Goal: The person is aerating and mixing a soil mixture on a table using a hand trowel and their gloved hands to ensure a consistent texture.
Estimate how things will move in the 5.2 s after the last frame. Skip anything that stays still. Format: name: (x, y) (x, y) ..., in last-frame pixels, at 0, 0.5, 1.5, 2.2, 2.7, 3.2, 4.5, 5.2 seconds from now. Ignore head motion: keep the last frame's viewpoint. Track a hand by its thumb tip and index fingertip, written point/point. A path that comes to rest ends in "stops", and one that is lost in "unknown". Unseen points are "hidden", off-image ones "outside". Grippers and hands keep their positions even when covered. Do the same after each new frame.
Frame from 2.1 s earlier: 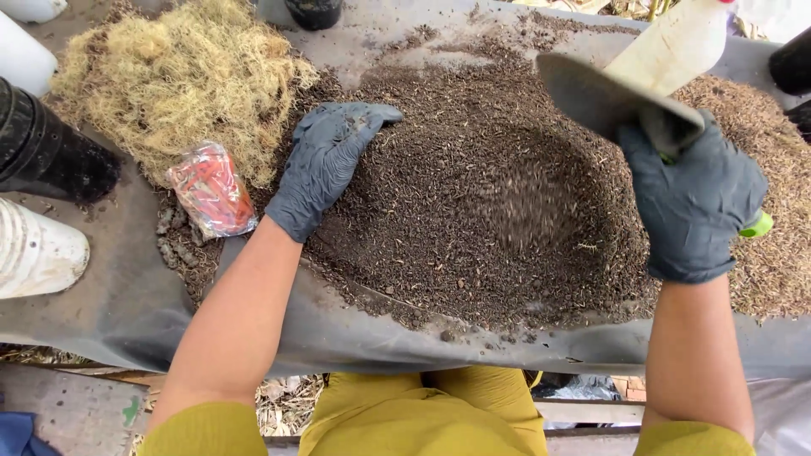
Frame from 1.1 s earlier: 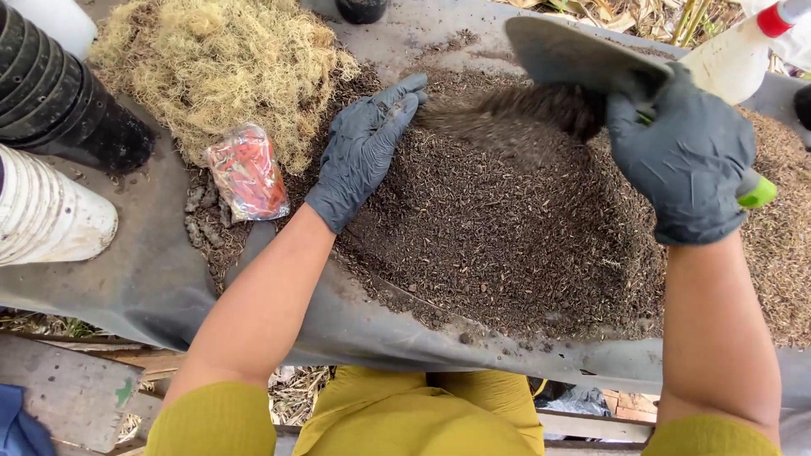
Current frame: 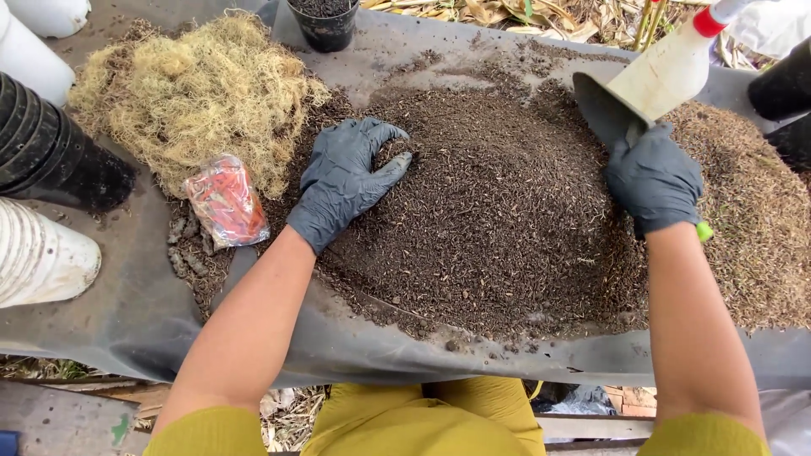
hand trowel with green-tipped handle: (621, 122) (615, 129) (581, 117) (589, 124) (557, 132) (600, 196) (569, 85) (523, 67)
dark soil mixture: (488, 215) (484, 222) (489, 225) (479, 222) stops
left hand: (407, 155)/(406, 139) (402, 148)/(406, 123) (398, 144)/(399, 109) (401, 144)/(400, 111) (401, 143)/(406, 105) (440, 210)/(433, 148) (362, 119)/(372, 94) (362, 118)/(361, 96)
right hand: (625, 131)/(660, 134) (613, 142)/(636, 161) (579, 139)/(593, 119) (586, 133)/(597, 156) (557, 162)/(583, 114) (625, 211)/(614, 168) (570, 93)/(602, 76) (521, 81)/(541, 92)

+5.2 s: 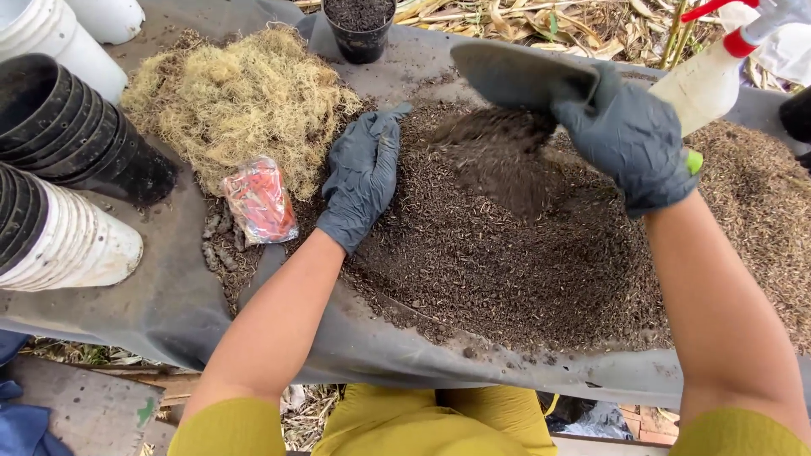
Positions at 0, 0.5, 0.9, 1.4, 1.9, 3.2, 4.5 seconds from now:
hand trowel with green-tipped handle: (551, 81) (479, 100) (567, 176) (662, 259) (608, 224) (587, 331) (539, 308)
dark soil mixture: (501, 234) (494, 232) (491, 241) (517, 228) (505, 228) (508, 218) (528, 219)
left hand: (395, 125)/(393, 104) (391, 123)/(389, 82) (453, 193)/(476, 147) (458, 190)/(473, 145) (461, 193)/(473, 155) (431, 168)/(456, 145) (426, 156)/(450, 120)
right hand: (550, 94)/(568, 105) (480, 113)/(502, 115) (605, 188)/(587, 136) (664, 263)/(675, 232) (606, 227)/(627, 206) (611, 335)/(610, 305) (565, 309)/(557, 275)

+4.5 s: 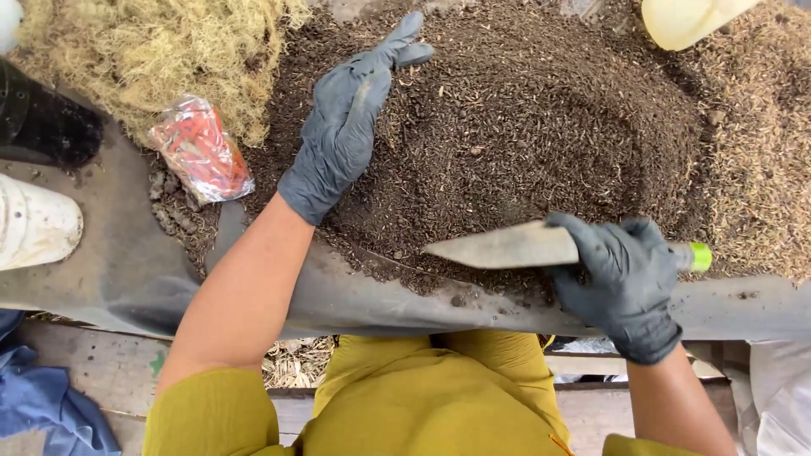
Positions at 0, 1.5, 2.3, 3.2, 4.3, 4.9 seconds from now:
hand trowel with green-tipped handle: (535, 246) (679, 47) (664, 45) (654, 52) stops
dark soil mixture: (520, 146) (503, 161) (471, 151) (470, 144) (476, 146) (479, 150)
left hand: (380, 72)/(410, 17) (462, 89)/(430, 33) (339, 192)/(269, 144) (336, 12)/(333, 36) (390, 18)/(411, 22) outside/(444, 17)
right hand: (563, 244)/(555, 209) (669, 72)/(741, 72) (655, 78)/(696, 80) (648, 87)/(698, 74) (645, 83)/(675, 77) (647, 89)/(685, 74)

